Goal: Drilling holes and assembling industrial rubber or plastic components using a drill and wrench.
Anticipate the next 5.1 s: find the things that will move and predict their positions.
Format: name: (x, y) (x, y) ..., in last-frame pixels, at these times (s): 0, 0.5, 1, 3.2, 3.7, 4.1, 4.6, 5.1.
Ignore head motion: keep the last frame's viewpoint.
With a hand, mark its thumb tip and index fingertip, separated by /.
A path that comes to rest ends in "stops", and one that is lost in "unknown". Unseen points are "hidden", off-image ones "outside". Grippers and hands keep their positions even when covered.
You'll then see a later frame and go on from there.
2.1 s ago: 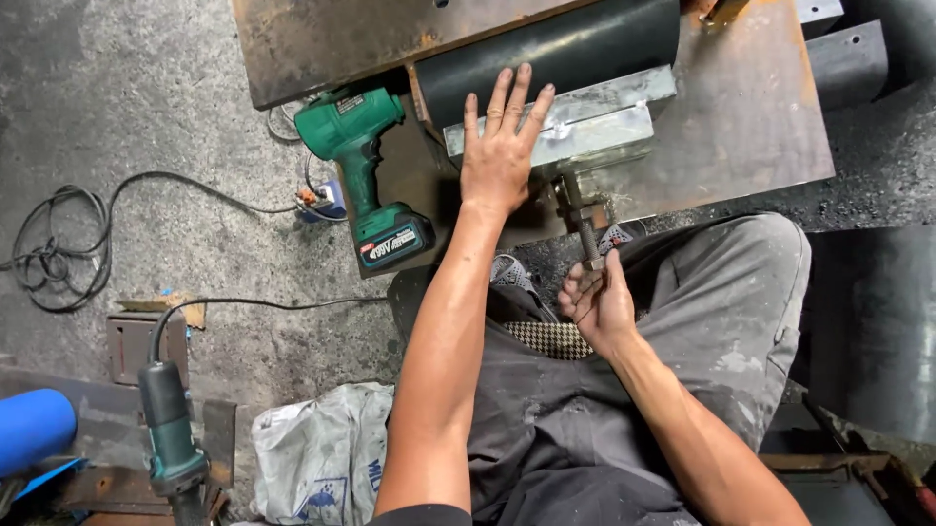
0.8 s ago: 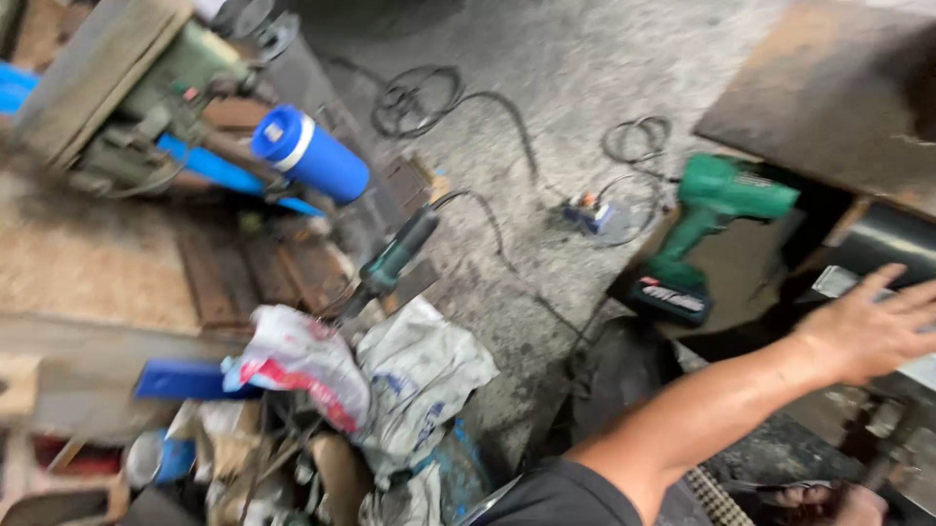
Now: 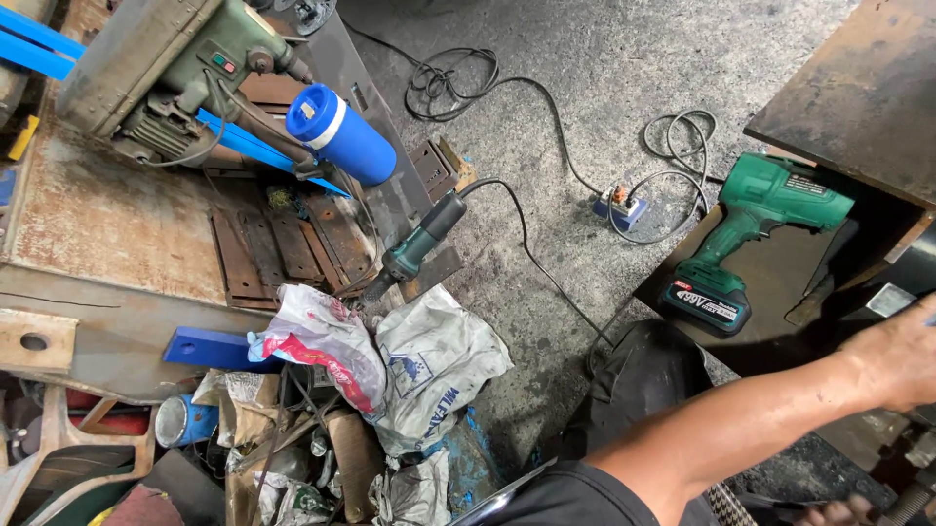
dark hex-head clamp bolt: (913, 494) (901, 477) (911, 469) hidden hidden hidden (820, 364) (820, 364)
left hand: (909, 394)/outside (914, 356)/outside (898, 374)/outside unknown
right hand: (927, 472)/(872, 459) outside/(835, 515) (902, 519)/(846, 516) unknown

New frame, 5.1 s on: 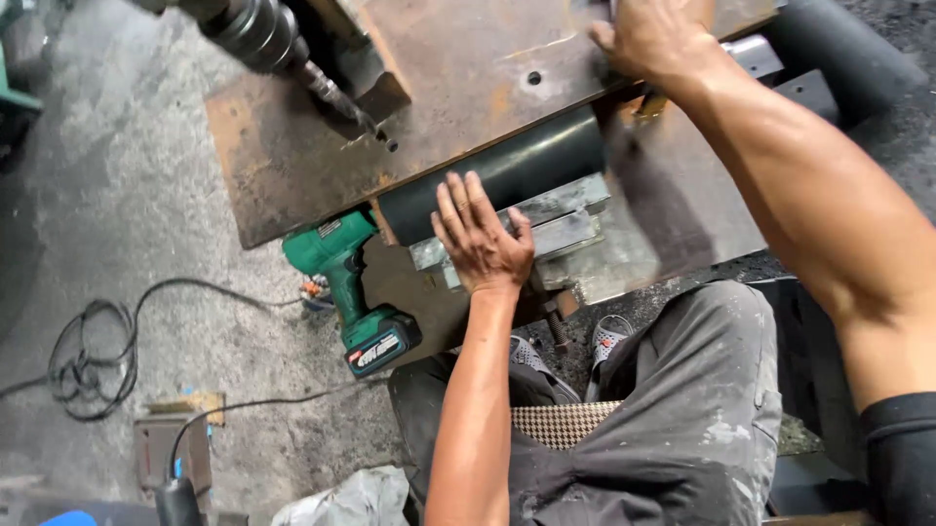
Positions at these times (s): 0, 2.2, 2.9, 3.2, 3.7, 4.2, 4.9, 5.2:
steel plate with welded square tube: hidden (681, 107) (633, 146) (618, 140) (639, 116) stops
long threaded steel bolt: (675, 100) (675, 100) (675, 100) (675, 100) hidden hidden (716, 53) (709, 58)
left hand: (509, 209)/(467, 175) (516, 214)/(478, 169) (516, 212)/(480, 166) (515, 212)/(479, 166) (519, 208)/(481, 164) (521, 215)/(484, 169) (542, 206)/(500, 161) (539, 205)/(497, 159)

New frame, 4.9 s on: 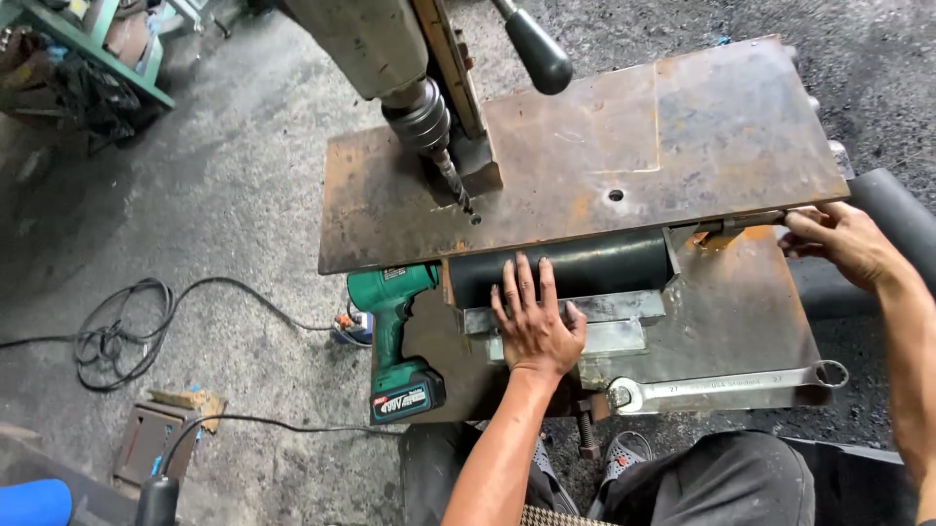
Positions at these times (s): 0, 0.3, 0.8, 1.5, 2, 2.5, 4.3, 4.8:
long threaded steel bolt: (743, 222) (736, 223) (740, 231) (733, 225) (727, 222) (734, 231) (717, 224) (724, 226)
right hand: (791, 214)/(783, 218) (791, 211)/(786, 237) (793, 222)/(779, 238) (781, 207)/(773, 236) (774, 217)/(763, 233) (774, 228)/(767, 245) (749, 224)/(748, 239) unknown

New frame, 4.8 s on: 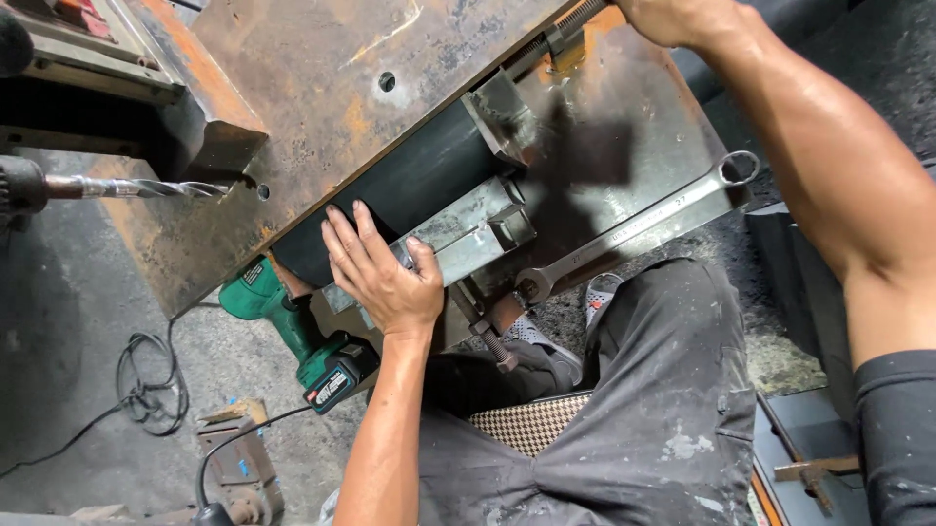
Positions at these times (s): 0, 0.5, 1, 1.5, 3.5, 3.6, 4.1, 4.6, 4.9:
large silver combination wrench: (639, 225) (639, 225) (637, 242) (686, 282) (671, 21) (663, 22) (733, 146) (698, 136) (744, 114)
long threaded steel bolt: (566, 38) (562, 45) (562, 45) (562, 45) (568, 50) (565, 53) (561, 55) stops
left hand: (410, 242)/(353, 205) (410, 228)/(353, 197) (522, 159)/(433, 104) (523, 161)/(436, 108) (511, 163)/(440, 102) (513, 161)/(440, 100) stops

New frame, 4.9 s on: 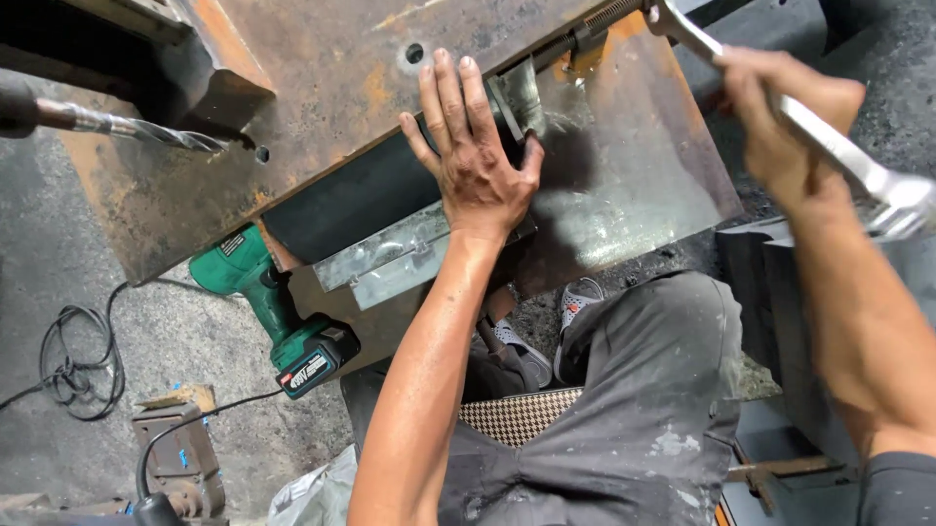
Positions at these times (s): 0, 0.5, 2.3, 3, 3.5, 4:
large silver combination wrench: (782, 105) (680, 5) hidden (725, 138) (768, 92) hidden
right hand: (738, 69)/(731, 48) (803, 8)/(760, 18) unknown

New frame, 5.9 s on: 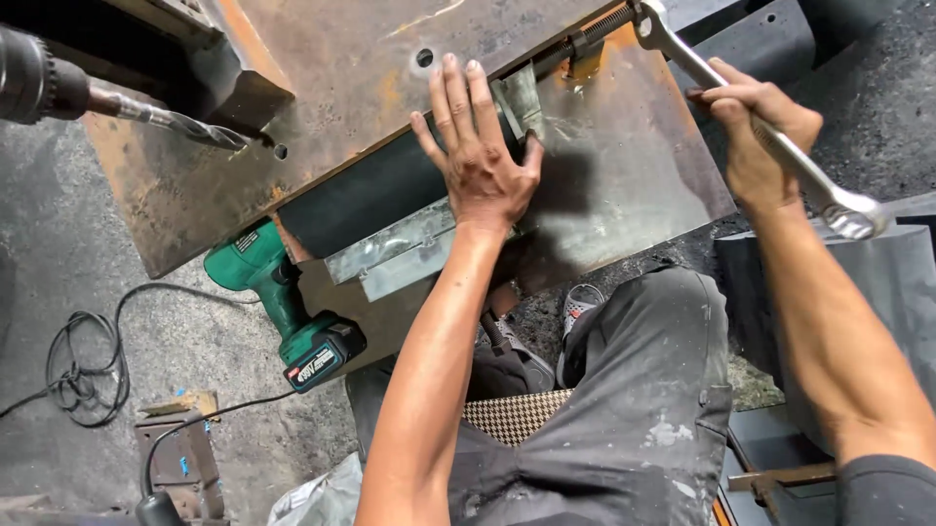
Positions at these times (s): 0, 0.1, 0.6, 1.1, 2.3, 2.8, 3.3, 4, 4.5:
large silver combination wrench: (753, 120) (738, 130) (766, 76) (799, 26) outside (713, 203) (750, 451) (625, 501) (548, 454)
dark hex-head clamp bolt: (491, 330) (491, 330) (491, 330) (491, 330) (491, 330) (491, 330) (491, 330) (475, 324) (444, 360)
left hand: (535, 137)/(470, 65) (536, 138)/(473, 66) (533, 137)/(471, 65) (533, 136)/(470, 63) (536, 133)/(473, 60) (542, 127)/(474, 71) (495, 336)/(485, 317) (502, 320)/(521, 343) (474, 322)/(528, 330)
right hand: (717, 96)/(711, 94) (703, 109)/(699, 102) (686, 33)/(678, 38) (724, 2)/(704, 19) outside unknown

